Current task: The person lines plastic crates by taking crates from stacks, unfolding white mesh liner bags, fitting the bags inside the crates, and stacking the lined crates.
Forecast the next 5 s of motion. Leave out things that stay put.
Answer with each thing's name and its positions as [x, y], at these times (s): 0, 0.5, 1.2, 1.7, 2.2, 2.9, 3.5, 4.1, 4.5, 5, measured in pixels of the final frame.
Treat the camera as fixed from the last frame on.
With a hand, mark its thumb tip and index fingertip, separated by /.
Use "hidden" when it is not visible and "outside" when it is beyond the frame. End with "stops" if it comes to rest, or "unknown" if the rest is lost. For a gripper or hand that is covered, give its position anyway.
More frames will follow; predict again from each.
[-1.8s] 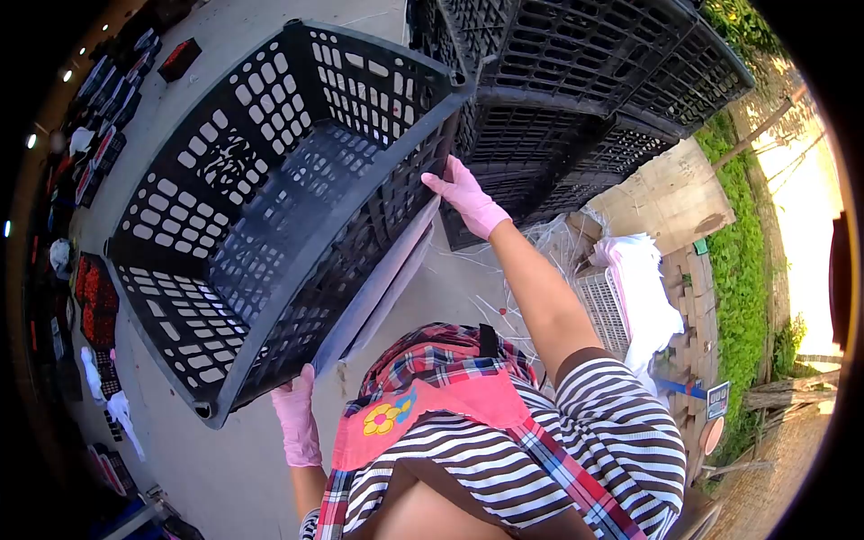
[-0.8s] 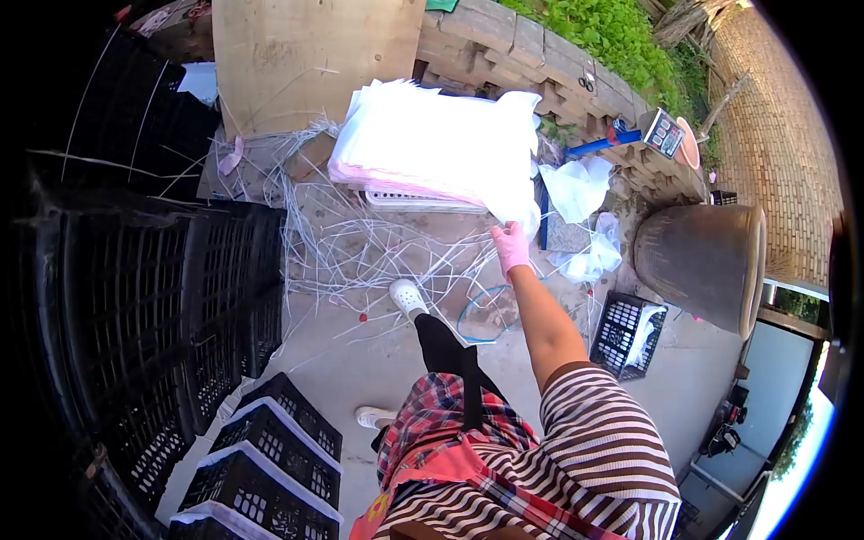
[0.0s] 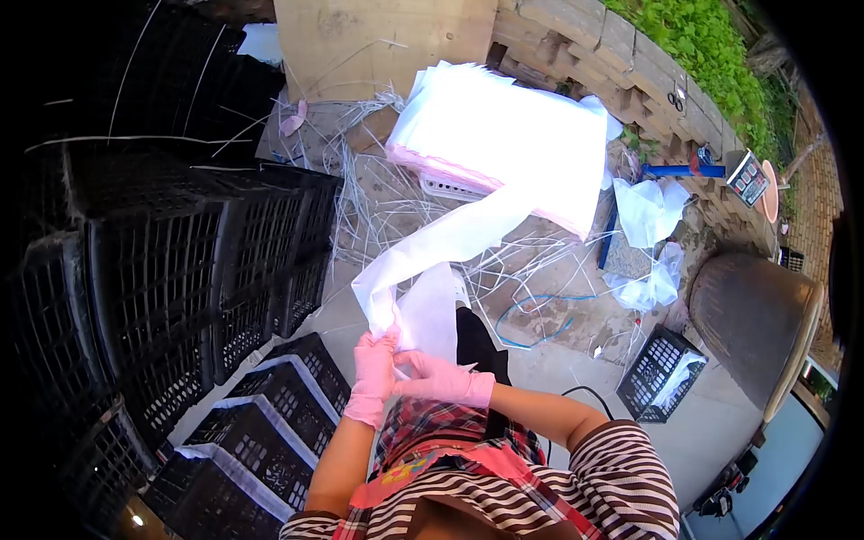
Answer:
white mesh liner bag: [425, 263] [298, 500] outside outside outside outside outside outside outside outside
left hand: [393, 327]/[389, 322] [270, 531]/[287, 513] outside outside outside outside unknown
right hand: [403, 372]/[399, 370] [277, 456]/[292, 461] outside outside outside outside unknown

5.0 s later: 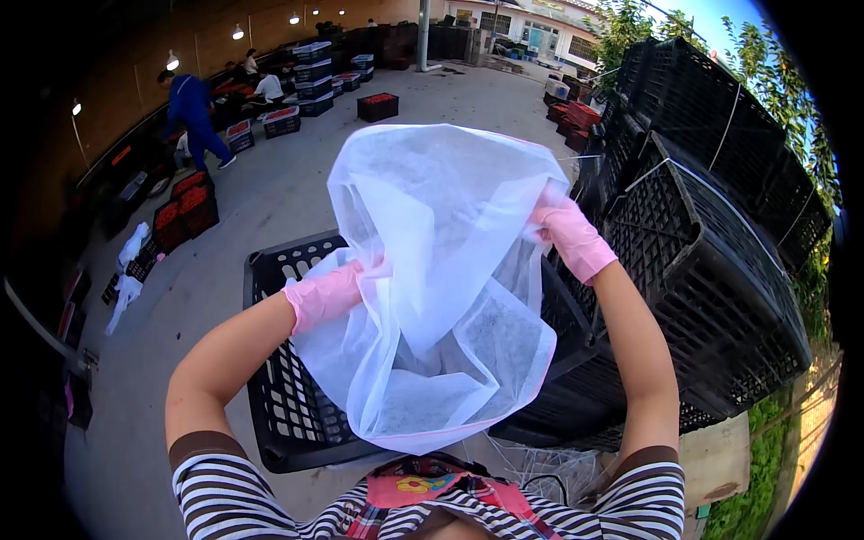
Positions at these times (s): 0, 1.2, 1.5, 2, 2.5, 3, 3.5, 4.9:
black plastic crate: [405, 344] [405, 344] [405, 344] [405, 344] [405, 344] [405, 344] [405, 344] [393, 260]
white mesh liner bag: [439, 290] [395, 331] [407, 313] [390, 308] [360, 318] [414, 340] [412, 360] [390, 233]
left hand: [377, 281]/[389, 266] [202, 309]/[199, 308] [214, 291]/[211, 301] [240, 267]/[249, 273] [242, 358]/[227, 331] [236, 429]/[230, 422] [271, 475]/[268, 467] [284, 311]/[275, 294]
right hand: [532, 222]/[523, 209] [549, 236]/[550, 232] [539, 204]/[540, 210] [507, 214]/[505, 220] [549, 282]/[539, 239] [591, 320]/[591, 321] [600, 363]/[601, 357] [612, 358]/[618, 334]

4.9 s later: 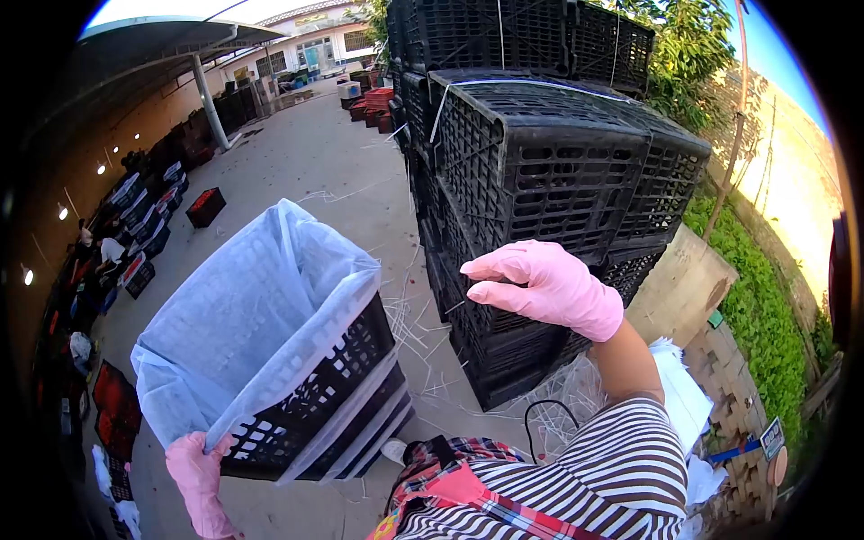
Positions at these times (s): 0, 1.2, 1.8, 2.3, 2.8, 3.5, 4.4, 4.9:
black plastic crate: [270, 344] [210, 271] [207, 260] [214, 268] [182, 281] [153, 305] [187, 261] [196, 263]
white mesh liner bag: [250, 324] [201, 280] [191, 230] [183, 234] [129, 265] [96, 310] [171, 230] [176, 233]
stack of lined black crates: [354, 425] [244, 336] [231, 301] [243, 312] [204, 365] hidden [217, 314] [267, 368]
left hand: [220, 448]/[203, 438] [184, 313]/[182, 321] [181, 314]/[178, 329] [189, 332]/[186, 339] [162, 360]/[158, 365] [166, 418]/[159, 408] [248, 407]/[243, 401] [328, 276]/[334, 263]
right hand: [482, 298]/[476, 272] [257, 260]/[269, 252] [256, 266]/[265, 256] [272, 279]/[287, 263] [256, 292]/[275, 272] [207, 292]/[222, 271] [222, 272]/[242, 252] [343, 338]/[345, 333]

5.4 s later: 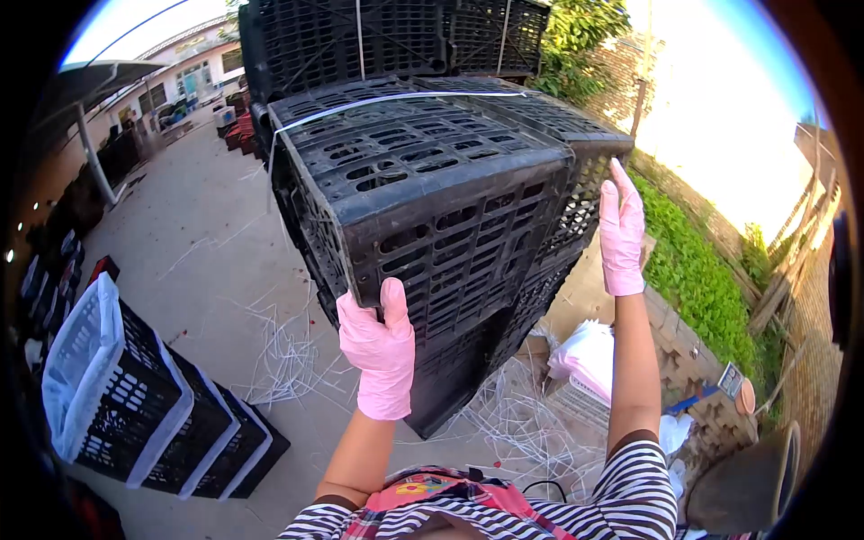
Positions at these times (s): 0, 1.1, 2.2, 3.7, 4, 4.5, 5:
black plastic crate: [425, 223] [245, 414] [427, 528] [449, 514] stops
white mesh liner bag: hidden hidden hidden [606, 378] [611, 370] [636, 380] [569, 447]
left hand: [401, 286]/[368, 283] outside/[207, 528] outside [593, 471]/[590, 473] [596, 460]/[593, 462] [623, 413]/[615, 411] [559, 501]/[537, 501]
right hand: [608, 187]/[612, 167] [452, 455]/[429, 429] outside [628, 371]/[628, 372] [634, 378]/[637, 378] [629, 404]/[627, 404] [560, 469]/[555, 467]

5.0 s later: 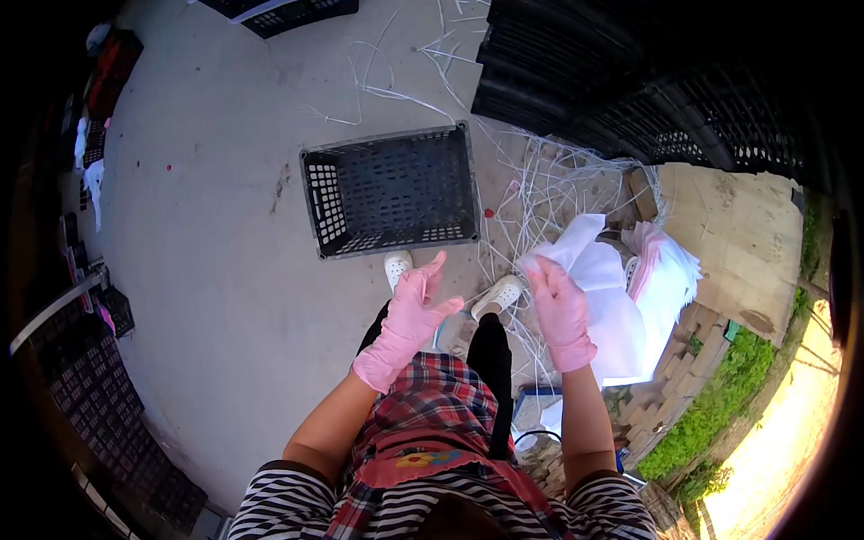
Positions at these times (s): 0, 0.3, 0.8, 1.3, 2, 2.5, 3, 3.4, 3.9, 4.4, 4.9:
white mesh liner bag: [587, 277] [503, 233] [404, 210] [388, 263] [399, 221] [392, 178] [400, 182] [398, 184] [400, 203] stops
left hand: [468, 312]/[455, 266] [371, 278]/[374, 251] [281, 269]/[288, 256] [245, 266]/[244, 265] [306, 242]/[307, 236] [279, 156]/[284, 159] [294, 191]/[295, 189] [298, 232]/[298, 227] [313, 255]/[310, 256] [312, 253]/[314, 253] [317, 258]/[319, 260]
right hand: [537, 280]/[536, 269] [401, 292]/[386, 274] [477, 236]/[465, 210] [535, 204]/[533, 196] [500, 208]/[504, 206] [490, 123]/[490, 128] [487, 141]/[487, 143] [482, 179]/[486, 177] [490, 245]/[494, 243] [489, 238]/[490, 236] [481, 239]/[481, 235]

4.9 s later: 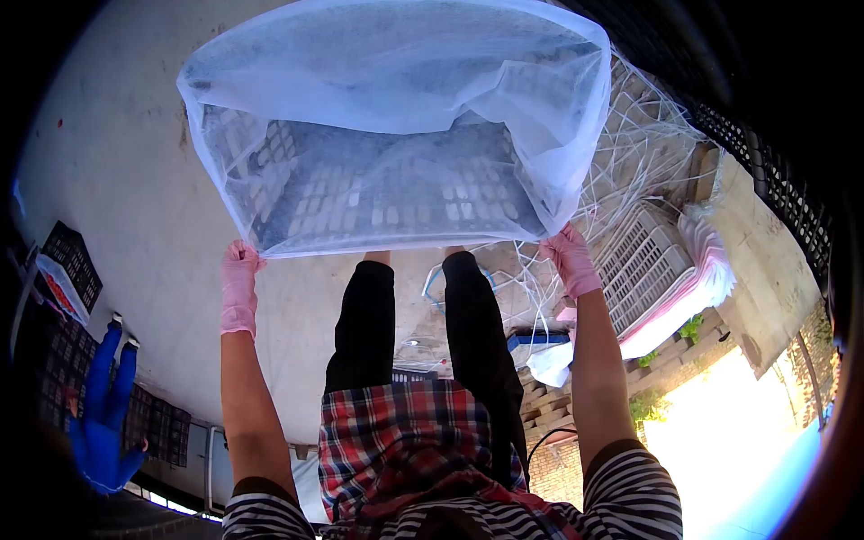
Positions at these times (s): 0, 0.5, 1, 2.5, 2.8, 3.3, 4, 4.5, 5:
muddy black plastic crate: hidden hidden hidden hidden hidden hidden hidden [308, 359] [416, 286]
left hand: [251, 245]/[253, 248] [246, 247]/[247, 243] [253, 217]/[254, 208] unknown
right hand: [546, 230]/[543, 217] [536, 222]/[538, 206] [575, 193]/[580, 178] unknown

